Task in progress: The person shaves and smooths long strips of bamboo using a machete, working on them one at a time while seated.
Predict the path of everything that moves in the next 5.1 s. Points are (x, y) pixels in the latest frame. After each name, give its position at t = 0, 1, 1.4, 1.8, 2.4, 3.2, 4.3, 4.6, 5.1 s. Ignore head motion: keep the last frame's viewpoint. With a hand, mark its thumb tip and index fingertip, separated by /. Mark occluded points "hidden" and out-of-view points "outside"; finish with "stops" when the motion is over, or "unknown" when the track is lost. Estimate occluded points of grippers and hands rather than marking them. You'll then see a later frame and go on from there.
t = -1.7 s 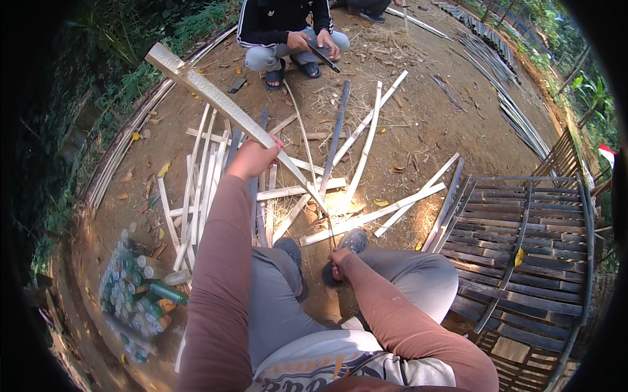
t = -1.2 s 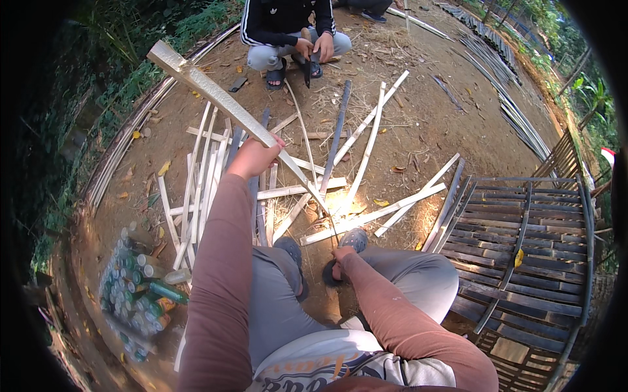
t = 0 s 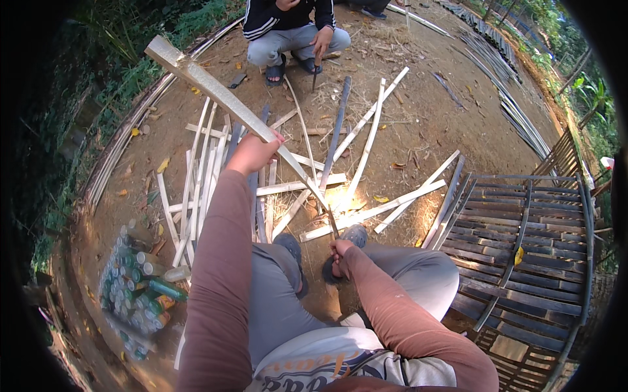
long pale bamboo strip: (264, 132) (283, 150) (285, 152) (284, 153) (294, 163) (288, 169) (280, 168) stops
machete: (334, 226) (334, 224) (334, 226) (341, 199) (334, 226) (342, 191) (329, 235) (336, 192) (333, 209)
left hand: (280, 142)/(281, 142) (274, 135)/(276, 133) (273, 134)/(276, 131) (272, 133)/(274, 133) (272, 135)/(276, 134) (257, 133)/(258, 132) (243, 136)/(244, 133) (239, 139)/(239, 136) (238, 138)/(238, 135)
right hand: (329, 243)/(331, 247) (324, 237)/(328, 243) (330, 242)/(335, 243) (328, 224)/(331, 227) (325, 235)/(328, 241) (328, 223)/(330, 228) (317, 252)/(320, 258) (320, 223)/(323, 227) (320, 232)/(324, 233)

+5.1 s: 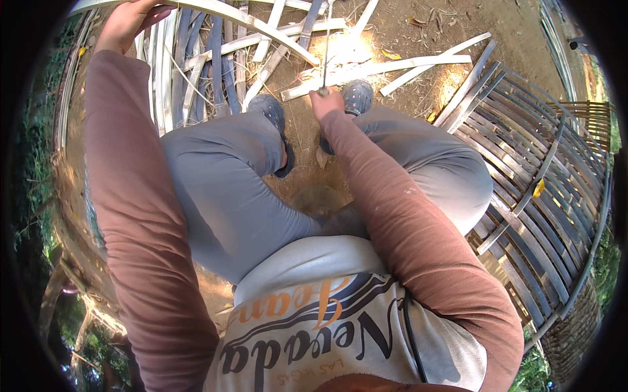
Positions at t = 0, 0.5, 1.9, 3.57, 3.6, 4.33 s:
long pale bamboo strip: (238, 15) (237, 16) (231, 14) (234, 20) (233, 20) (219, 1)
machete: (326, 61) (323, 73) (318, 93) (321, 41) (323, 40) (351, 2)
right hand: (309, 90)/(314, 92) (309, 101)/(312, 108) (304, 115)/(308, 123) (299, 78)/(307, 77) (300, 81)/(308, 83) (322, 40)/(324, 51)

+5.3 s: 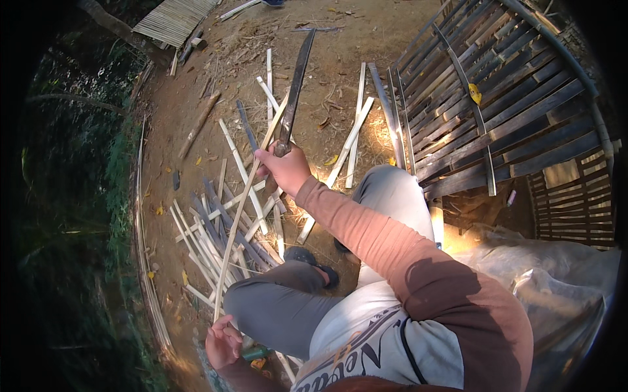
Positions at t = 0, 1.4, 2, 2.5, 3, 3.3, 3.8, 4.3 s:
long pale bamboo strip: (243, 201) (245, 245) (251, 251) (260, 241) stops
machete: (294, 95) (244, 222) (262, 216) (286, 146) (274, 153) (280, 160) (312, 110) (336, 103)
left hand: (211, 326)/(224, 313) (249, 270)/(248, 274) (258, 264)/(249, 269) (262, 259)/(254, 268) (268, 256)/(258, 265) stops
right hand: (258, 152)/(269, 159) (284, 216)/(291, 199) (310, 194)/(308, 181) (318, 156)/(320, 149) (318, 157)/(316, 151) (319, 164)/(317, 158) (335, 138)/(338, 134) (360, 122)/(367, 119)

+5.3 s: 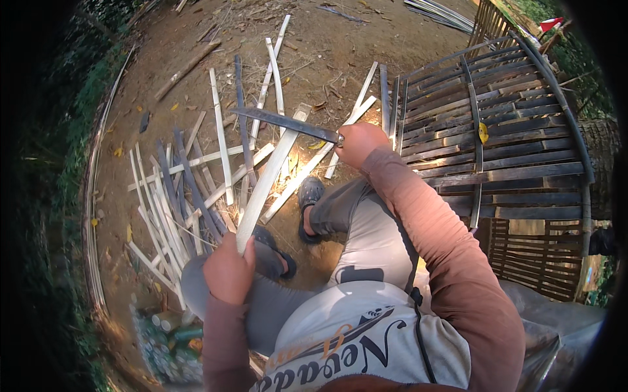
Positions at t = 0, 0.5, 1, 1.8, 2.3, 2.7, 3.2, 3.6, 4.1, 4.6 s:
long pale bamboo strip: (249, 220) (246, 217) (218, 194) (217, 201) (215, 212) (221, 215) (199, 183) (218, 200) (227, 206) (228, 212)
machete: (294, 125) (319, 86) (266, 123) (229, 210) (213, 205) (210, 208) (192, 200) (204, 221) (254, 121) (241, 151)
left hand: (251, 242)/(235, 246) (246, 239)/(234, 245) (228, 237)/(206, 229) (226, 236)/(212, 235) (222, 241)/(209, 234) (225, 245)/(211, 237) (209, 244)/(202, 234) (221, 241)/(211, 230) (231, 244)/(219, 239) (231, 247)/(220, 241)
right hand: (337, 148)/(344, 143) (339, 136)/(346, 137) (297, 170)/(306, 171) (284, 214)/(289, 203) (267, 205)/(274, 197) (260, 205)/(268, 195) (254, 207)/(258, 198) (261, 211)/(266, 201) (291, 155)/(300, 147) (299, 137)/(306, 131)

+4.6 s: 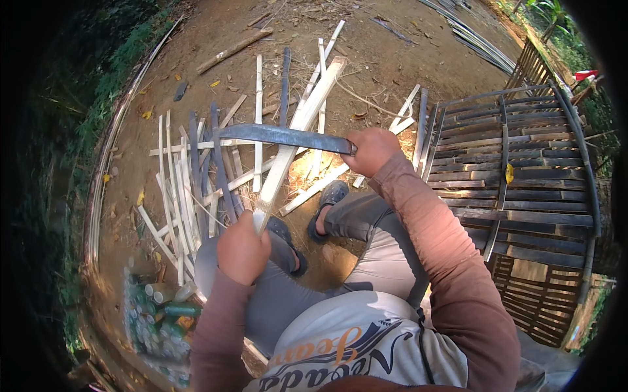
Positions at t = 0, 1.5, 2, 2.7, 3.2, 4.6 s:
long pale bamboo strip: (268, 194) (280, 194) (280, 196) (288, 199) (268, 198) (278, 222)
machete: (292, 137) (310, 146) (331, 120) (382, 110) (370, 108) (298, 181)
left hand: (262, 230)/(252, 222) (276, 223)/(262, 225) (277, 226)/(262, 227) (280, 226)/(265, 223) (264, 227)/(263, 219) (278, 248)/(281, 234)
right hand: (353, 138)/(359, 135) (347, 182)/(354, 176) (366, 158)/(371, 155) (394, 147)/(398, 146) (384, 152)/(386, 150) (347, 200)/(354, 196)

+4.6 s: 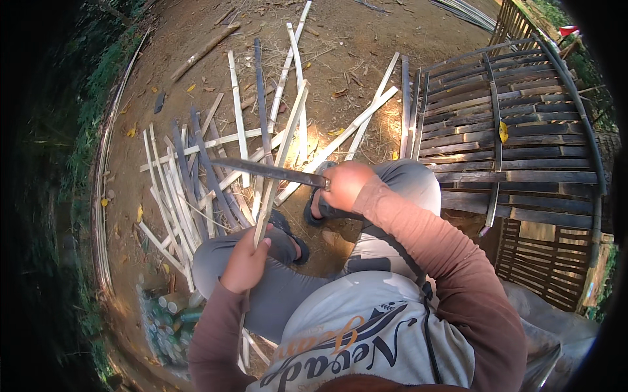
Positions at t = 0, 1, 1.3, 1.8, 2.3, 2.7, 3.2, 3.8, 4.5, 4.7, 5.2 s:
long pale bamboo strip: (264, 218) (268, 184) (268, 219) (266, 229) (260, 223) (257, 168) (245, 153) (224, 178) (258, 212) stops
machete: (278, 172) (307, 111) (288, 162) (325, 100) (269, 180) (375, 83) (366, 104) (355, 129) (355, 88) (282, 152) (267, 200)
left hand: (267, 243)/(269, 229) (262, 255)/(261, 247) (272, 257)/(277, 243) (264, 273)/(269, 257) (261, 267)/(265, 251) (239, 258)/(238, 249) (221, 218)/(228, 211) (217, 226)/(233, 222) (252, 232)/(266, 236) (256, 230)/(268, 240) (257, 228)/(266, 239)
right hand: (330, 183)/(337, 178) (344, 160)/(346, 160) (344, 180)/(346, 175) (353, 149)/(356, 149) (333, 182)/(338, 177) (390, 128)/(390, 126) (382, 150)/(382, 143) (388, 155)/(390, 150) (374, 140)/(383, 141) (332, 189)/(344, 180) (322, 197)/(328, 189)

